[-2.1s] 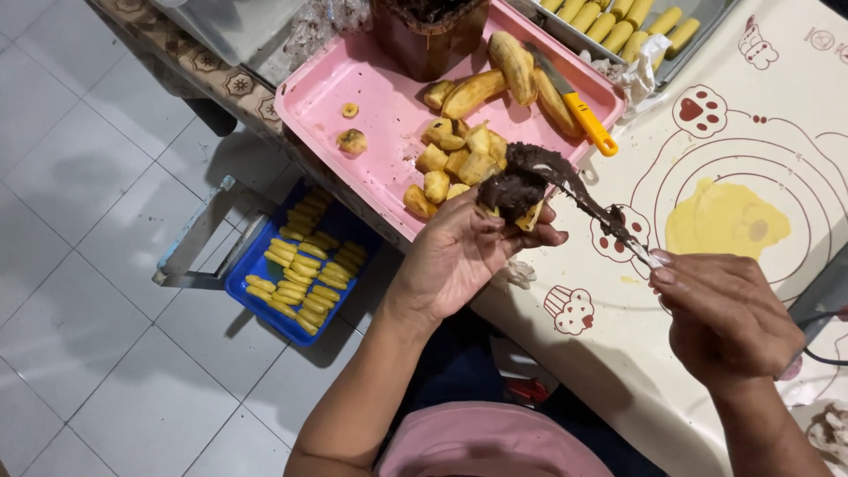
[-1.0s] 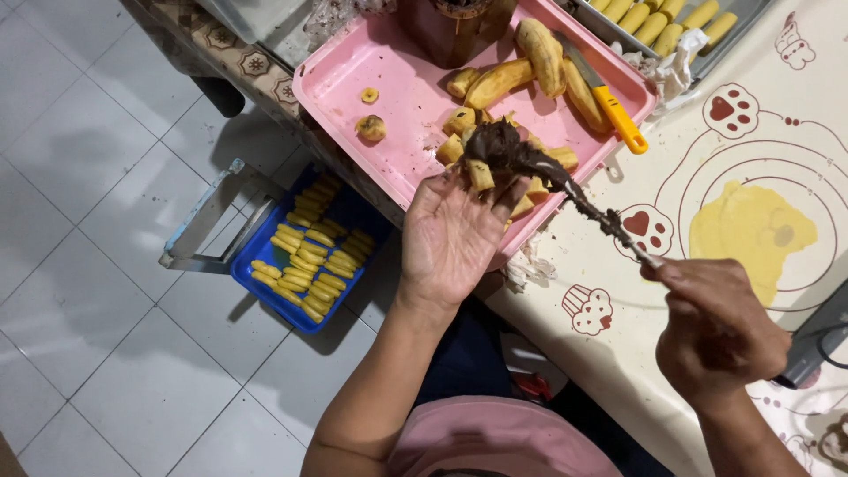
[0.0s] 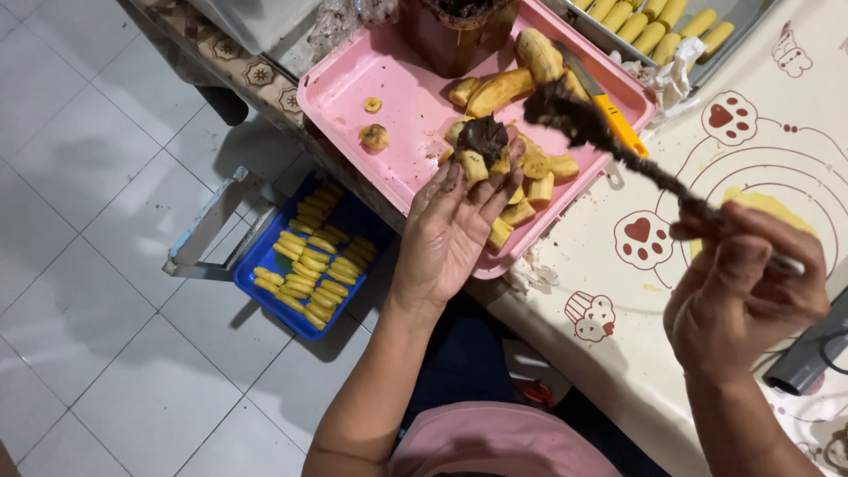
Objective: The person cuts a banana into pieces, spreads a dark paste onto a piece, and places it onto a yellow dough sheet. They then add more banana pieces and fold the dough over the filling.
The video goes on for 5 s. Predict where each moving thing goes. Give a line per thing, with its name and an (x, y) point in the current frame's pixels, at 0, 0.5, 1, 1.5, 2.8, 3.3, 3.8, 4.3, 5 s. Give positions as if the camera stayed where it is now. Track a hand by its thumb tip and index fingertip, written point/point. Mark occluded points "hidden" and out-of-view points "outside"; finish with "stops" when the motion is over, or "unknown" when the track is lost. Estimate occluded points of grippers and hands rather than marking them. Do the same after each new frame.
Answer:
chocolate-coated spoon with white handle: (659, 176) outside outside outside outside outside (568, 52) outside (604, 13)
banana piece topped with chocolate paste: (480, 148) (429, 130) (396, 100) (395, 103) (409, 72) (416, 71) (441, 60) outside outside
left hand: (462, 175)/(479, 147) (414, 151)/(434, 117) (384, 121)/(397, 100) (383, 122)/(394, 99) (399, 96)/(405, 76) (403, 93)/(406, 84) (422, 81)/(437, 63) (451, 10)/outside outside
right hand: (752, 238)/(745, 216) outside outside outside outside outside (668, 49)/(634, 43) (693, 30)/(661, 11) (687, 90)/(666, 56)

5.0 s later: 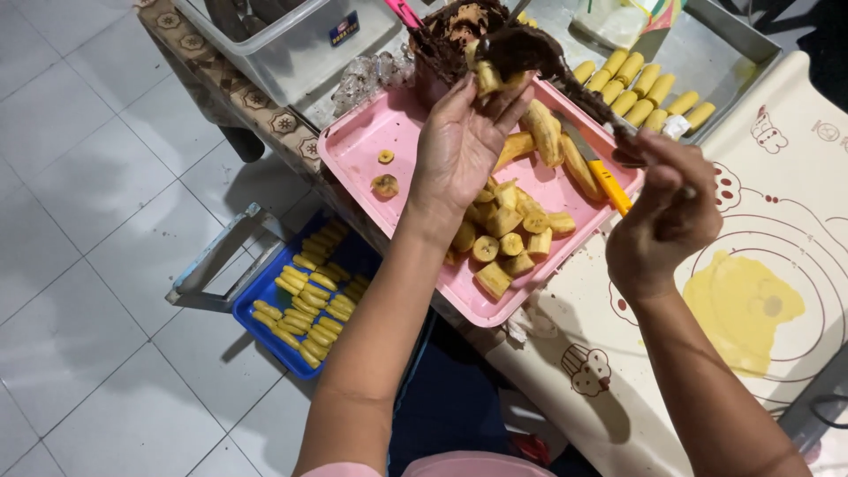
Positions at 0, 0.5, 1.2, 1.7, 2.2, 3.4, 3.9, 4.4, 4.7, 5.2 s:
chocolate-coated spoon with white handle: (596, 107) (602, 118) (627, 137) (639, 117) (655, 120) (614, 186) (642, 149) (580, 172) (550, 183) (603, 153)
banana piece topped with chocolate paste: (496, 66) (493, 72) (502, 84) (506, 86) (500, 90) (501, 113) (496, 128) (482, 134) (480, 139) (474, 141)
left hand: (478, 79)/(496, 64) (478, 83)/(495, 65) (480, 97)/(497, 96) (482, 100)/(514, 81) (475, 104)/(511, 83) (485, 130)/(496, 107) (478, 136)/(502, 127) (443, 131)/(462, 135) (457, 124)/(469, 137) (449, 140)/(461, 138)
right hand: (668, 176)/(650, 145) (664, 178)/(642, 149) (705, 215)/(682, 180) (747, 163)/(717, 142) (762, 180)/(736, 148) (707, 281)/(690, 249) (726, 189)/(698, 170) (664, 200)/(635, 185) (635, 204)/(608, 190) (696, 179)/(655, 166)

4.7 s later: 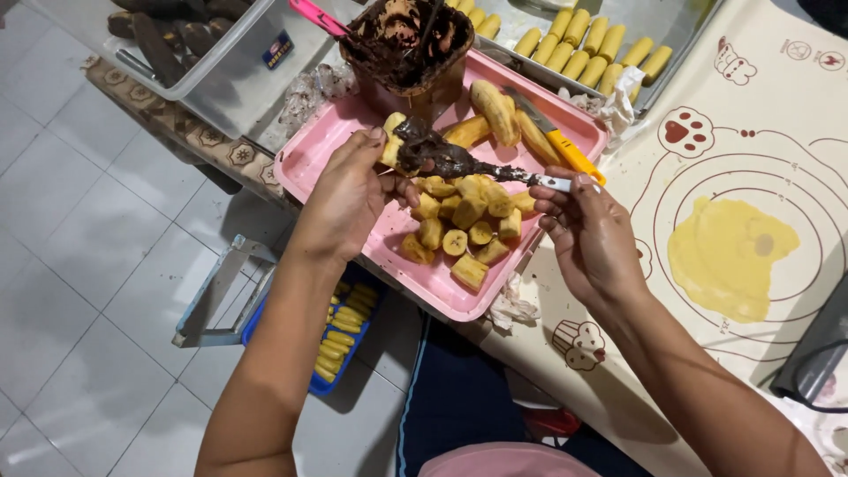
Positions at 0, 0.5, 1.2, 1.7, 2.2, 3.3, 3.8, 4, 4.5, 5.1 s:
chocolate-coated spoon with white handle: (493, 171) (524, 136) (550, 120) (541, 122) (510, 96) hidden hidden hidden hidden hidden
banana piece topped with chocolate paste: (405, 143) (404, 146) (414, 175) (412, 178) (401, 167) (511, 221) (593, 289) (618, 305) (702, 331) (697, 340)
left hand: (378, 133)/(394, 143) (377, 150)/(392, 144) (385, 176)/(409, 136) (386, 187)/(411, 151) (374, 176)/(393, 154) (485, 215)/(514, 211) (572, 275)/(595, 285) (598, 293)/(609, 299) (680, 361)/(696, 289) (673, 369)/(717, 299)
right hand: (580, 177)/(552, 167) (617, 148)/(579, 140) (652, 83)/(617, 95) (639, 98)/(613, 98) (587, 66)/(574, 68) (545, 241)/(543, 216) (617, 306)/(607, 287) (636, 322)/(630, 301) (720, 351)/(680, 309) (709, 360)/(711, 325)

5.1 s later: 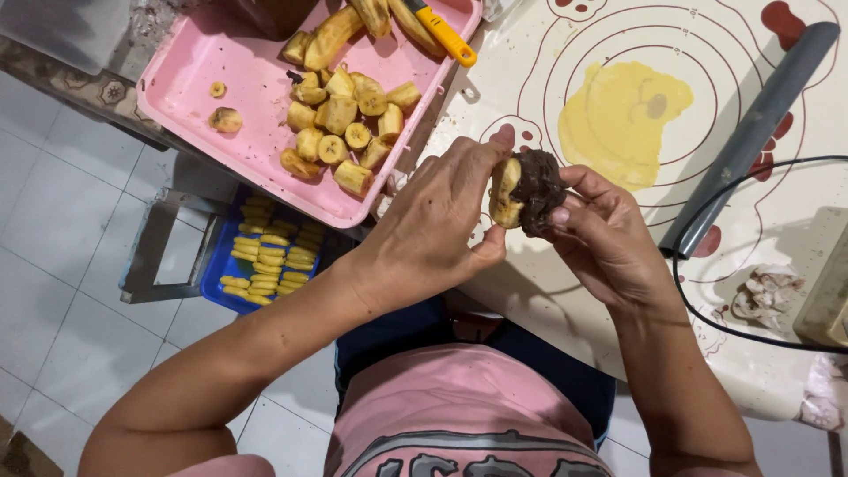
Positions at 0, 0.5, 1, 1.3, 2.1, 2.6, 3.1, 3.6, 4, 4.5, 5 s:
banana piece topped with chocolate paste: (526, 191) (515, 186) (519, 188) (517, 187) (513, 191) (517, 185) (513, 186) (551, 193) (611, 145) (628, 120) (632, 124)
left hand: (497, 222)/(512, 133) (497, 225)/(493, 147) (496, 219)/(486, 182) (493, 219)/(482, 184) (471, 204)/(484, 179) (471, 199)/(480, 161) (466, 214)/(461, 177) (529, 196)/(526, 176) (606, 139)/(600, 130) (627, 110)/(614, 104) (623, 128)/(623, 106)
right hand: (551, 213)/(557, 179) (542, 212)/(551, 174) (533, 212)/(546, 182) (530, 209)/(543, 182) (543, 208)/(543, 175) (541, 209)/(551, 173) (529, 218)/(551, 176) (566, 219)/(581, 192) (618, 166)/(632, 148) (637, 145)/(646, 126) (644, 160)/(647, 140)

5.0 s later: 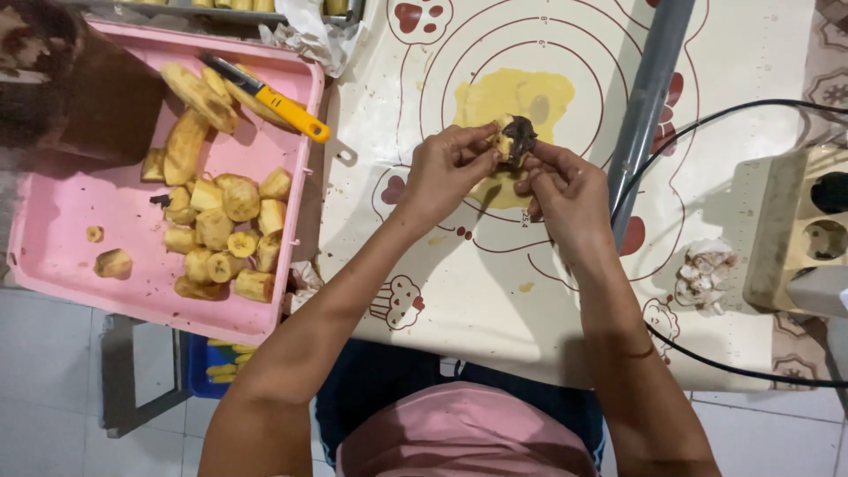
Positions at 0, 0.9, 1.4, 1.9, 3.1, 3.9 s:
crumpled stained white tissue: (303, 284) (303, 284) (306, 292) (309, 299) (422, 282) (356, 231)
left hand: (500, 155)/(495, 129) (472, 160)/(483, 137) (332, 246)/(335, 217) (204, 353)/(198, 326) (426, 319)/(426, 282) (345, 248)/(366, 229)
right hand: (534, 180)/(533, 153) (535, 188)/(540, 163) (410, 183)/(406, 153) (309, 304)/(280, 277) (440, 305)/(438, 285) (538, 242)/(544, 198)

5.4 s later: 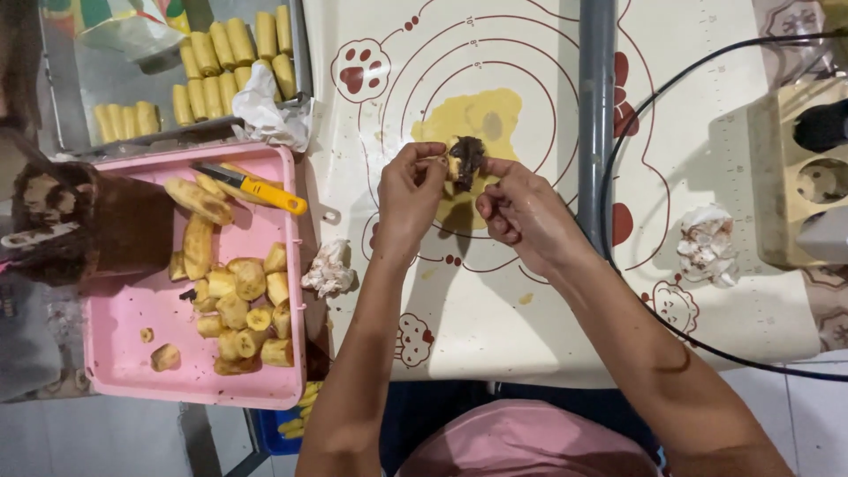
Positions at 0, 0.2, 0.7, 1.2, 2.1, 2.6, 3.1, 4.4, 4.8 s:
small thin banana slice: (147, 335) (147, 335) (147, 335) (147, 335) (147, 335) (147, 335) (147, 335) (383, 263) (482, 157)
left hand: (440, 163)/(444, 149) (439, 166)/(443, 151) (438, 171)/(438, 154) (433, 180)/(435, 162) (306, 377)/(298, 353) (188, 403)/(172, 390) (143, 345)/(129, 337) (350, 287)/(351, 277) (429, 191)/(425, 170)
right hand: (493, 191)/(477, 169) (490, 191)/(476, 168) (499, 194)/(486, 166) (509, 229)/(497, 187) (325, 301)/(311, 279) (335, 286)/(339, 275) (293, 256)/(278, 246) (364, 288)/(360, 273) (482, 168)/(479, 160)

